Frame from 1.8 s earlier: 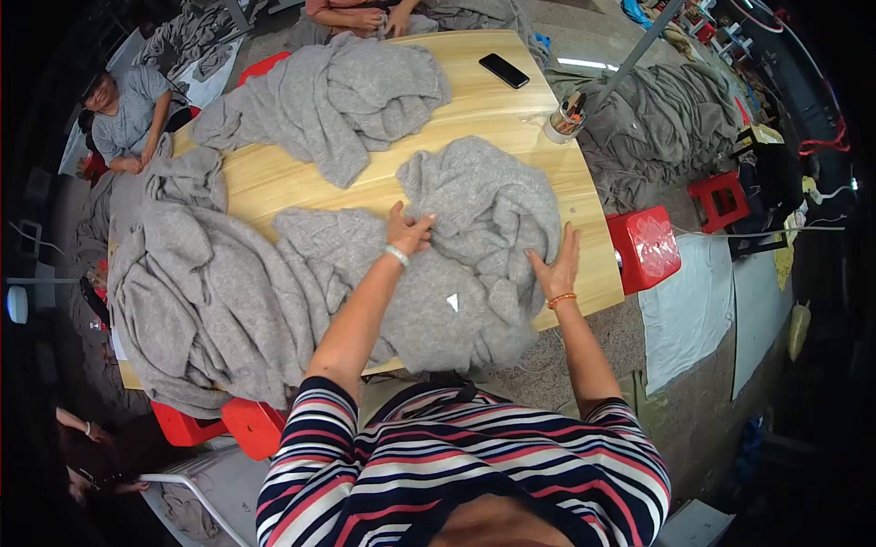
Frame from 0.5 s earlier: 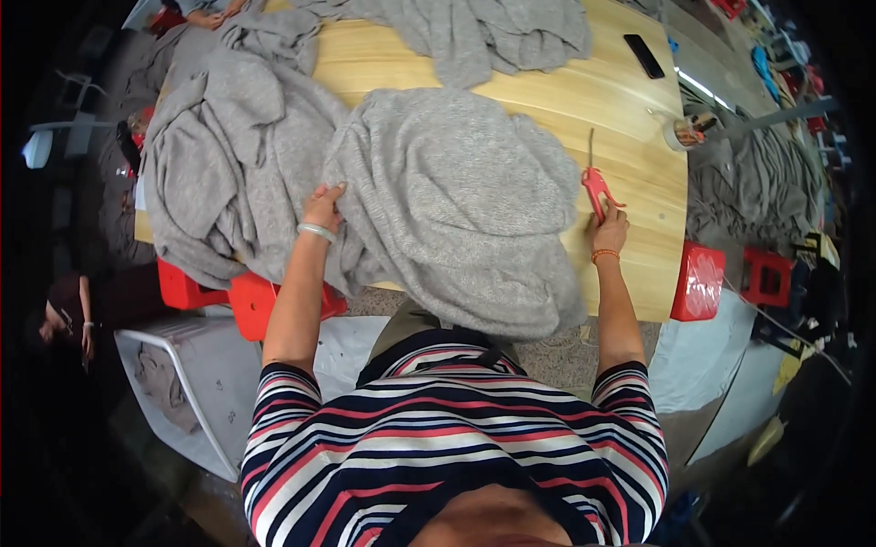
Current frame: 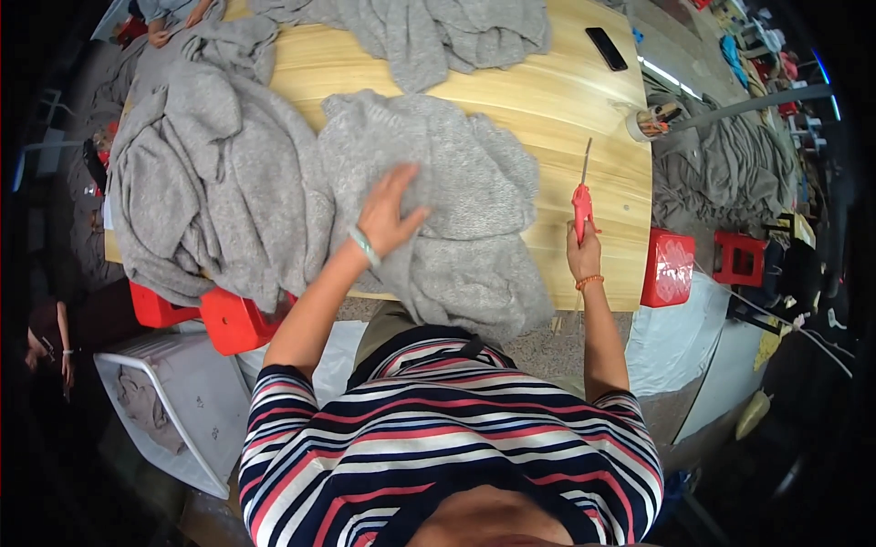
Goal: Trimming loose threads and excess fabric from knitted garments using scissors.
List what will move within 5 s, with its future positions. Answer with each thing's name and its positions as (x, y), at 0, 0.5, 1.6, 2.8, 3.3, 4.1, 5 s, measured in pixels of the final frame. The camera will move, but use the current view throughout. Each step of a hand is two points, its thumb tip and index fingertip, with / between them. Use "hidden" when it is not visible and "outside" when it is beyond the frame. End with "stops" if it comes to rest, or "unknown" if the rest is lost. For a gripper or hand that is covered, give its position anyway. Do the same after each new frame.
red air blow gun: (582, 208) (563, 246) (588, 147) (691, 191) (542, 212) (561, 241) (495, 240)
gray knitted cardigan: (445, 198) (445, 204) (478, 202) (464, 156) (466, 196) (449, 188) (446, 189)
left hand: (422, 207)/(415, 164) (423, 247)/(421, 216) (522, 327)/(545, 304) (292, 8)/outside (413, 216)/(412, 217) (360, 168)/(361, 164) (384, 182)/(377, 176)
right hand: (571, 229)/(571, 228) (557, 264)/(566, 262) (565, 165)/(565, 170) (649, 218)/(642, 200) (551, 232)/(557, 219) (577, 257)/(580, 243) (517, 251)/(514, 239)

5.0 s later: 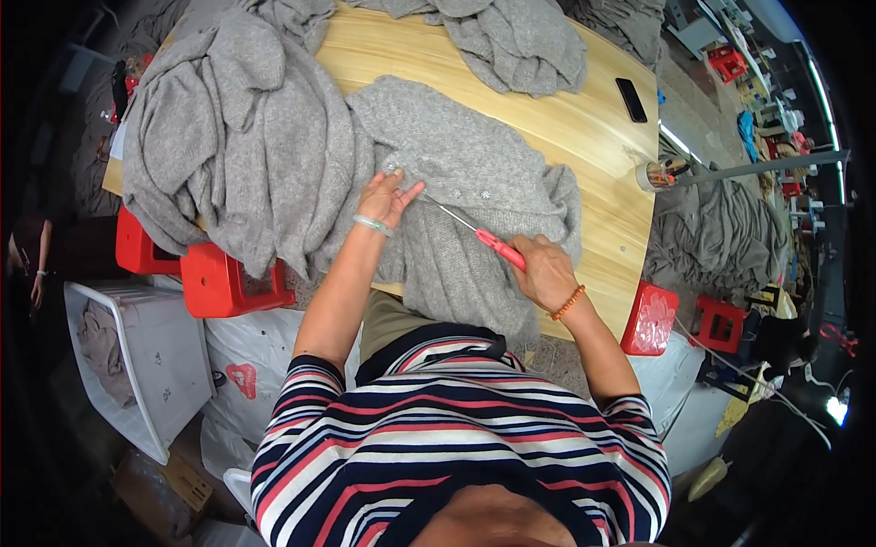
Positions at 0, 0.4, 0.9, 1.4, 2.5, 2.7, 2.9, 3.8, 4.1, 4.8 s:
red air blow gun: (498, 246) (497, 251) (501, 261) (538, 261) (521, 263) (513, 261) (510, 263) (407, 233) (472, 161) (442, 142)
gray knitted cardigan: (458, 191) (461, 193) (467, 194) (472, 186) (450, 176) (450, 176) (450, 176) (475, 144) (438, 17) outside
left hand: (400, 173)/(393, 168) (389, 168)/(391, 166) (399, 165)/(396, 168) (481, 182)/(474, 184) (301, 191)/(286, 154) (255, 200)/(229, 161) (301, 203)/(283, 166) (398, 2)/outside unknown
right hand: (517, 261)/(516, 248) (506, 269)/(513, 259) (512, 276)/(516, 263) (546, 276)/(547, 256) (528, 276)/(525, 261) (524, 272)/(520, 259) (520, 273)/(516, 260) (415, 246)/(416, 229) (473, 185)/(483, 166) (442, 151)/(446, 135)

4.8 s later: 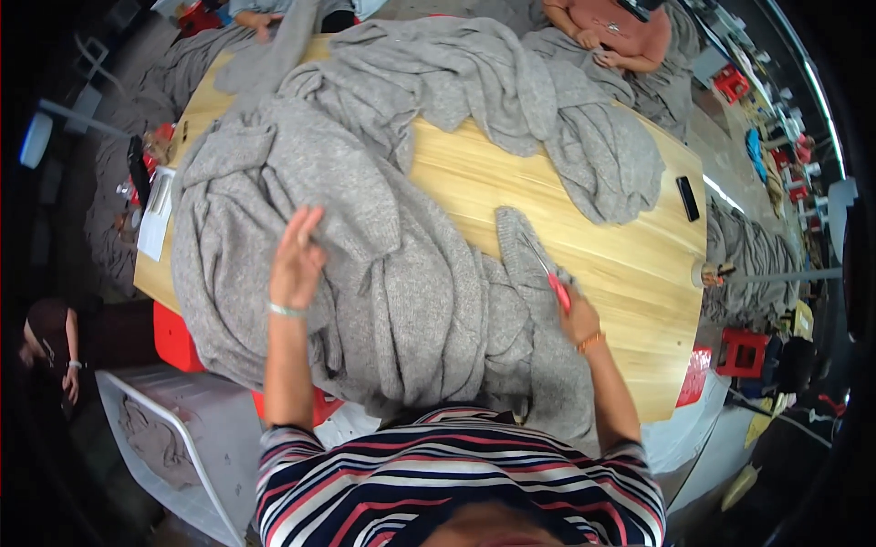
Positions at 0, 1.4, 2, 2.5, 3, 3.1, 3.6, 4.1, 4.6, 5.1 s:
red air blow gun: (560, 291) (638, 344) (597, 402) (592, 375) (667, 375) (651, 385) (631, 401) (586, 413) stops
gray knitted cardigan: (547, 342) (587, 341) (572, 339) (561, 347) (576, 346) (572, 339) (567, 338) (562, 323) (561, 327) (565, 332)
left hand: (307, 230)/(311, 206) (580, 320)/(577, 319) (458, 385)/(456, 378) (489, 374)/(505, 342) (498, 374)/(513, 356) (498, 383)/(512, 356) (518, 355)/(511, 336) (506, 353)/(506, 349) (504, 366)/(499, 368) (519, 352)/(517, 348)
right hand: (561, 302)/(562, 283) (623, 363)/(633, 353) (601, 413)/(608, 405) (594, 386)/(600, 375) (659, 386)/(666, 387) (651, 395)/(656, 397) (632, 405)/(638, 395) (590, 423)/(594, 416) (595, 428)/(595, 416) (597, 427)/(598, 417)

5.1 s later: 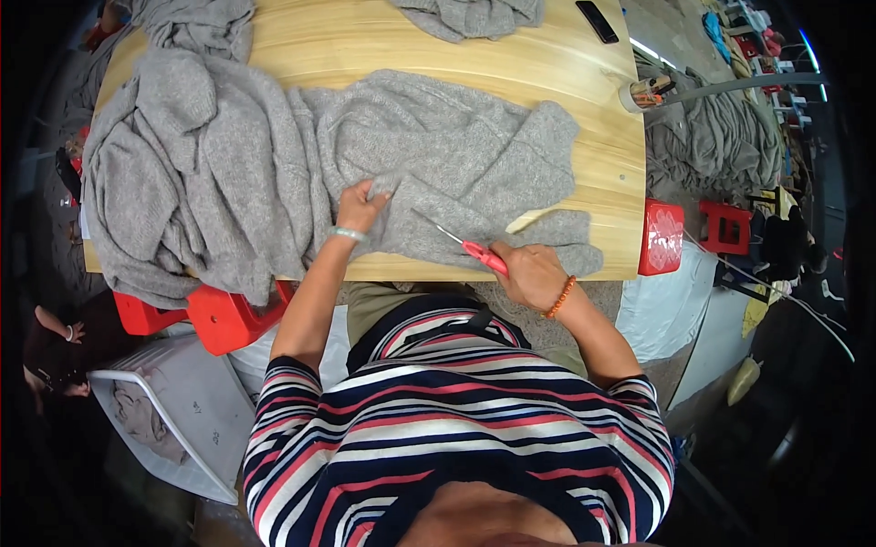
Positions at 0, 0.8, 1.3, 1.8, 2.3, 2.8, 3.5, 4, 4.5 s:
red air blow gun: (483, 256) (482, 267) (518, 90) (564, 71) (561, 212) (506, 244) (478, 235) (482, 251) (502, 263)
gray knitted cardigan: (452, 167) (446, 172) (424, 164) (437, 140) (434, 161) (430, 159) (424, 154) (430, 154) (433, 151)
left hand: (389, 194)/(389, 191) (390, 204)/(389, 202) (339, 127)/(318, 112) (313, 45)/(309, 31) (313, 211)/(319, 164) (359, 193)/(361, 185) (385, 186)/(381, 164) (380, 198)/(381, 175) (411, 202)/(416, 191)
right hand: (500, 271)/(499, 257) (495, 280)/(496, 266) (525, 111)/(531, 99) (567, 82)/(571, 66) (572, 220)/(567, 200) (515, 252)/(508, 227) (487, 243)/(489, 227) (494, 262)/(495, 248) (512, 273)/(516, 263)

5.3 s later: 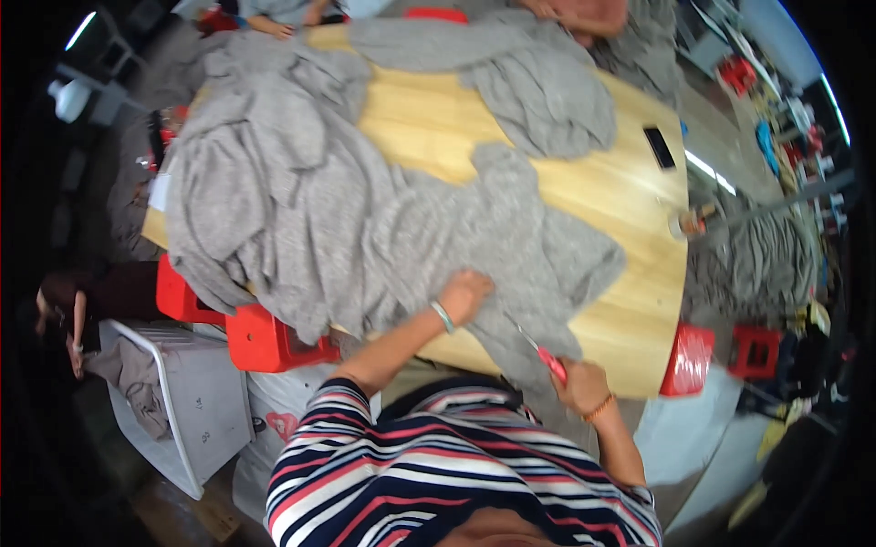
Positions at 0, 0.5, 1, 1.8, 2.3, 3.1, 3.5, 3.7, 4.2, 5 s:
red air blow gun: (550, 362) (543, 356) (516, 339) (429, 133) (355, 106) hidden hidden hidden (556, 125) (505, 167)
gray knitted cardigan: (493, 253) (496, 253) (531, 259) (419, 53) stops
pile of gray knitted garments: (274, 198) (274, 198) (274, 198) (286, 181) (286, 191) (389, 164) (470, 181) (464, 239) (454, 234) (428, 241)
gray knitted cardigan: hidden hidden hidden hidden hidden hidden (286, 130) (286, 130) (286, 130) (305, 113)
left hand: (478, 297)/(491, 288) (436, 280)/(439, 243) (478, 295)/(489, 271) (197, 163)/(171, 163) (196, 194)/(188, 200) (256, 199)/(268, 190) (389, 240)/(400, 229) (418, 268)/(430, 258) (376, 277)/(387, 269) (251, 128)/(256, 132)
right hand: (551, 378)/(557, 368) (544, 367)/(546, 354) (524, 344)/(524, 330) (425, 144)/(428, 139) (343, 118)/(349, 118) (611, 139)/(601, 138) (679, 172)/(670, 166) (518, 160)/(520, 153) (564, 141)/(564, 126) (486, 232)/(489, 215)

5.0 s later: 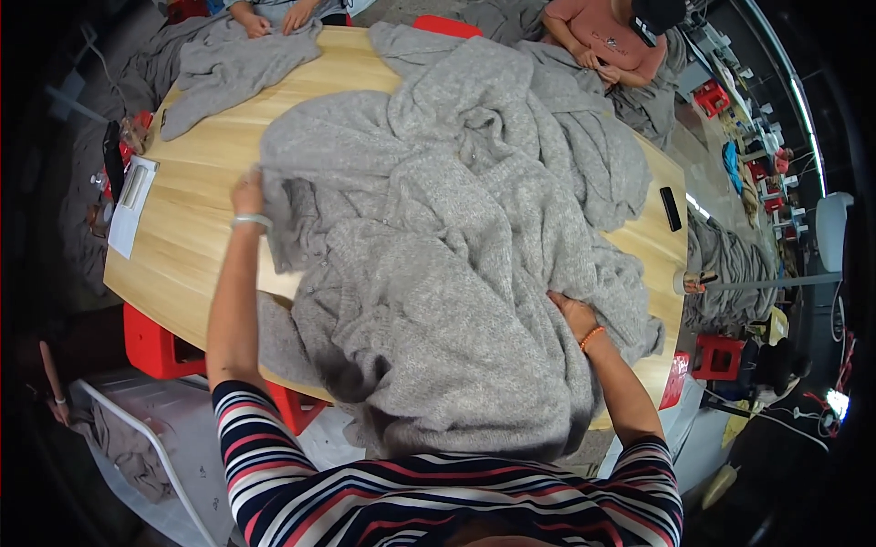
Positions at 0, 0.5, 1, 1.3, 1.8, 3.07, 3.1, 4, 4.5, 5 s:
red air blow gun: (580, 258) (547, 280) (604, 287) (612, 326) (601, 419) (592, 449) (590, 451) (593, 421) (581, 374) (597, 322)
gray knitted cardigan: (335, 157) (217, 187) (372, 502) (492, 386) (473, 396) (464, 426) (461, 425) (460, 411) (328, 251) (410, 223)
right hand: (547, 312)/(545, 291) (559, 290)/(552, 272) (607, 304)/(604, 288) (613, 338)/(613, 319) (611, 423)/(606, 409) (597, 458)/(584, 446) (596, 458)/(583, 446) (598, 430)/(585, 416) (585, 385)/(579, 360) (594, 331)/(594, 305)

